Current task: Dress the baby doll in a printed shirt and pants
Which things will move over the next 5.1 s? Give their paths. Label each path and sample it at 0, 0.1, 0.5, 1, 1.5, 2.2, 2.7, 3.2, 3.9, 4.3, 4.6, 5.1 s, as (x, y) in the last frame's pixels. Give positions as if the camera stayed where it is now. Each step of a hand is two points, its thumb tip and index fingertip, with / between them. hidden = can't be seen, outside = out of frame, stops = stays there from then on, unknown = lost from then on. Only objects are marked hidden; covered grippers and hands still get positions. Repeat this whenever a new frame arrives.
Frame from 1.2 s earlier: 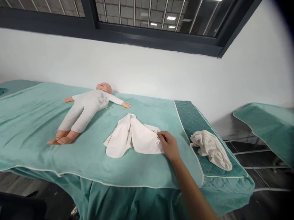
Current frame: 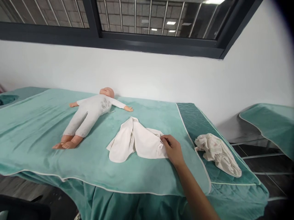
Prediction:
white baby shirt: (139, 141) (139, 141) (139, 141) (138, 144) (143, 135) (162, 116) (154, 144) (148, 137) (150, 130) (151, 127) stops
right hand: (163, 138)/(160, 138) (163, 138)/(160, 138) (163, 139)/(160, 139) (140, 125)/(139, 121) (144, 116)/(146, 113) (197, 107)/(184, 104) (176, 113)/(176, 117) (155, 124)/(150, 119) (155, 117)/(160, 111) (156, 116)/(162, 109) (155, 116)/(161, 110) (155, 116)/(160, 112)

